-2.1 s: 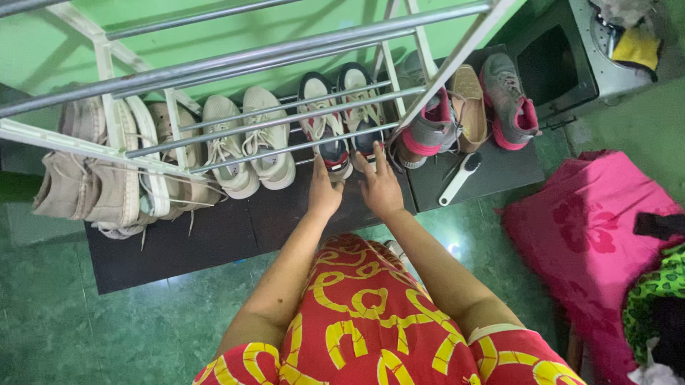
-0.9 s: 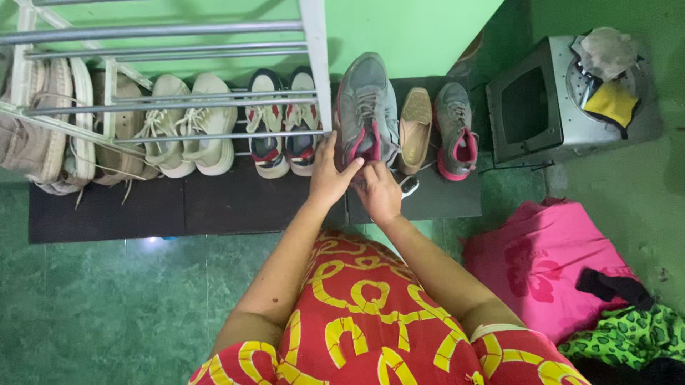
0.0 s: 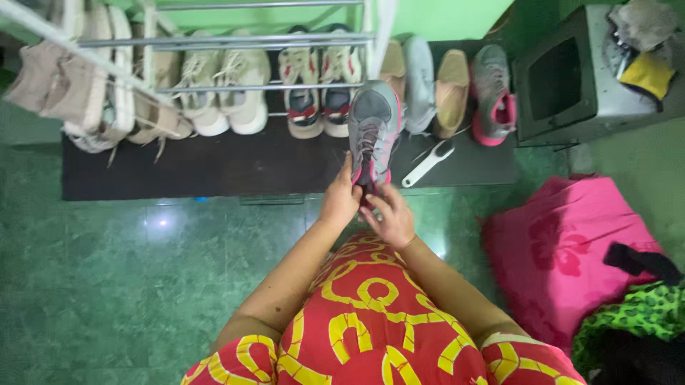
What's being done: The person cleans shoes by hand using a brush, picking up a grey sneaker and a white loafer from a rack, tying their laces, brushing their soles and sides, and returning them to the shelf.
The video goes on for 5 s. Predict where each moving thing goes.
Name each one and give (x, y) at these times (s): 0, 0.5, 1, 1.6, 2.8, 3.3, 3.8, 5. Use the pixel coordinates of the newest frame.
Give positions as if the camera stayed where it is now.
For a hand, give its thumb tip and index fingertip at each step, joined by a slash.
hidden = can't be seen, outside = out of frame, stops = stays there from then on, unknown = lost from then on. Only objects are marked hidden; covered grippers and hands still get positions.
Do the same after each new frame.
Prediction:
grey and pink sneaker: (375, 134) (365, 168) (376, 181) (365, 181) (298, 174) (306, 171) (309, 176) (309, 179)
left hand: (356, 188)/(345, 152) (351, 203)/(349, 181) (355, 204)/(359, 183) (342, 184)/(350, 172) (293, 193)/(287, 181) (299, 195)/(294, 178) (282, 172)/(286, 166) (309, 161)/(314, 165)
right hand: (361, 209)/(369, 193) (372, 201)/(380, 181) (405, 167)/(418, 153) (414, 143)/(408, 145) (324, 182)/(325, 176) (321, 190)/(326, 176) (338, 167)/(337, 160) (315, 158)/(312, 139)

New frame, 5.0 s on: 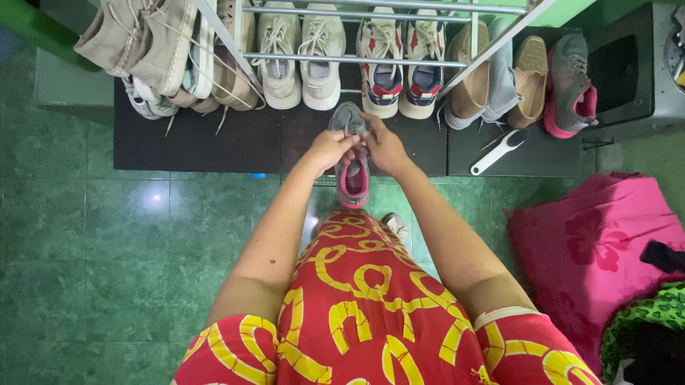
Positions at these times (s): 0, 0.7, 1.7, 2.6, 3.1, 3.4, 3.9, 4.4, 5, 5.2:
left hand: (355, 139)/(359, 144) (349, 140)/(351, 135) (329, 149)/(329, 147) (333, 172)/(331, 168) (326, 155)/(328, 162) (333, 141)/(340, 145) (343, 155)/(347, 144) (345, 152)/(349, 149) (343, 143)/(349, 149) (345, 154)/(347, 150)
right hand: (366, 135)/(363, 115) (355, 143)/(352, 152) (382, 128)/(389, 128) (365, 160)/(368, 158) (369, 146)/(371, 155) (362, 135)/(363, 146) (350, 151)/(345, 143) (351, 152)/(349, 143) (350, 155)/(351, 148) (352, 155)/(352, 152)

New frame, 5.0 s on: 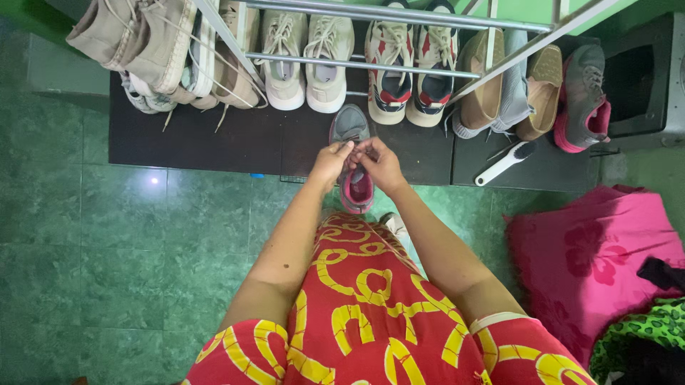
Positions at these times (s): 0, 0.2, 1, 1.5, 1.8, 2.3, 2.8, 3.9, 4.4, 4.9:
grey and pink sneaker: (354, 158) (354, 158) (354, 159) (354, 160) (354, 161) (353, 160) (355, 160) (342, 156) stops
left hand: (351, 144)/(357, 150) (353, 155)/(355, 150) (356, 160)/(355, 159) (341, 169)/(332, 168) (330, 171)/(328, 164) (341, 167)/(345, 162) (347, 171)/(343, 169) (349, 179)/(322, 155) (341, 175)/(314, 152) (345, 187)/(314, 152)
right hand: (359, 156)/(360, 150) (360, 157)/(361, 153) (361, 159)/(353, 148) (384, 153)/(381, 146) (386, 151)/(382, 144) (376, 159)/(373, 153) (387, 148)/(386, 144) (436, 161)/(440, 155) (466, 171)/(482, 154) (470, 176)/(503, 166)

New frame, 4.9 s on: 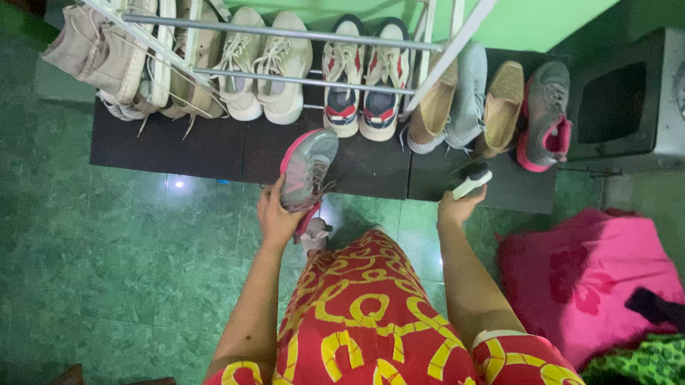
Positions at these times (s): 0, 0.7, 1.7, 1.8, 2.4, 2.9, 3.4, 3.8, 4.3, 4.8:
grey and pink sneaker: (307, 176) (331, 188) (352, 181) (354, 177) (348, 184) (356, 184) (354, 181) (353, 178) (342, 166) (353, 177)
white shoe brush: (471, 184) (332, 227) (374, 249) (400, 243) (366, 239) (363, 227) (402, 212) (355, 260) (330, 276) (402, 217)
left hand: (314, 210)/(282, 176) (325, 215)/(299, 165) (340, 207)/(329, 169) (339, 203)/(327, 166) (344, 207)/(328, 171) (349, 207)/(330, 177) (337, 196)/(330, 178) (328, 181)/(329, 173) (311, 173)/(324, 174) (335, 192)/(327, 171)
right hand: (448, 196)/(481, 186) (362, 207)/(364, 199) (407, 209)/(409, 195) (413, 209)/(416, 199) (401, 195)/(405, 180) (387, 196)/(392, 186) (426, 187)/(432, 168) (390, 210)/(392, 198) (381, 219)/(380, 212) (417, 186)/(420, 169)

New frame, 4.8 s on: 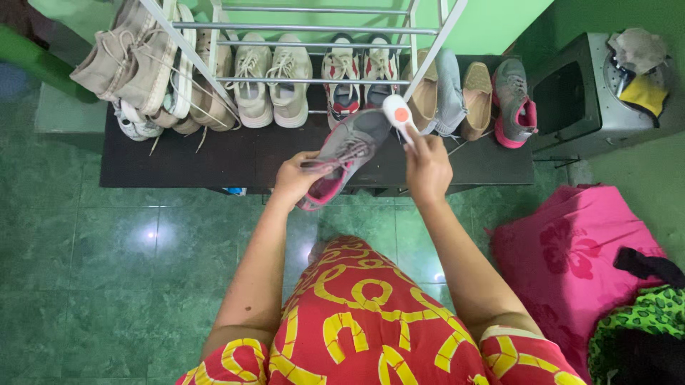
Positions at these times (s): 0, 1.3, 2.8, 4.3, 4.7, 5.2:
grey and pink sneaker: (345, 156) (340, 152) (339, 153) (324, 134) (339, 165) (348, 147)
white shoe brush: (401, 120) (383, 126) (364, 130) (364, 140) (362, 161) (330, 159)
left hand: (329, 170)/(320, 154) (329, 173)/(317, 147) (325, 168)/(315, 152) (343, 183)/(304, 153) (304, 159)/(298, 139) (315, 163)/(305, 145)
right hand: (404, 148)/(405, 131) (392, 150)/(393, 132) (378, 154)/(377, 134) (356, 166)/(370, 143) (387, 176)/(378, 150) (349, 182)/(348, 158)

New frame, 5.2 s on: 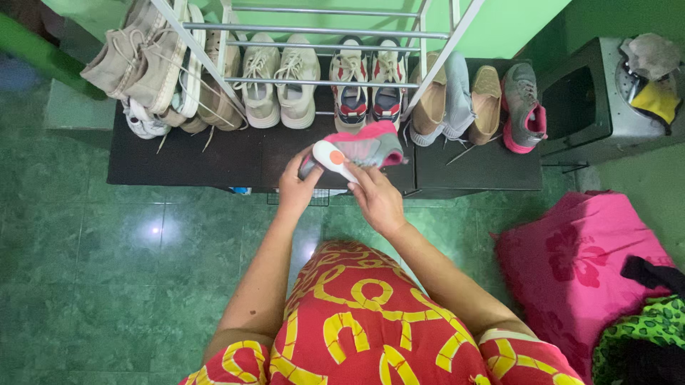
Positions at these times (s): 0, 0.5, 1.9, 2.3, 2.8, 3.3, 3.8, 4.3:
grey and pink sneaker: (355, 150) (348, 150) (336, 152) (347, 158) (359, 177) (340, 162) (319, 151) (319, 150)
white shoe brush: (337, 163) (362, 142) (409, 137) (413, 129) (354, 138) (348, 140) (355, 135) (370, 138)
left hand: (322, 166)/(312, 147) (318, 166)/(308, 145) (293, 165)/(286, 150) (300, 179)/(296, 164) (355, 189)/(330, 144) (342, 179)/(313, 133) (318, 164)/(273, 130) (303, 163)/(262, 141)
right hand: (356, 186)/(355, 162) (375, 167)/(376, 148) (415, 156)/(419, 141) (396, 159)/(418, 132) (367, 163)/(368, 138) (361, 164)/(362, 144) (367, 161)/(368, 145) (382, 161)/(385, 145)

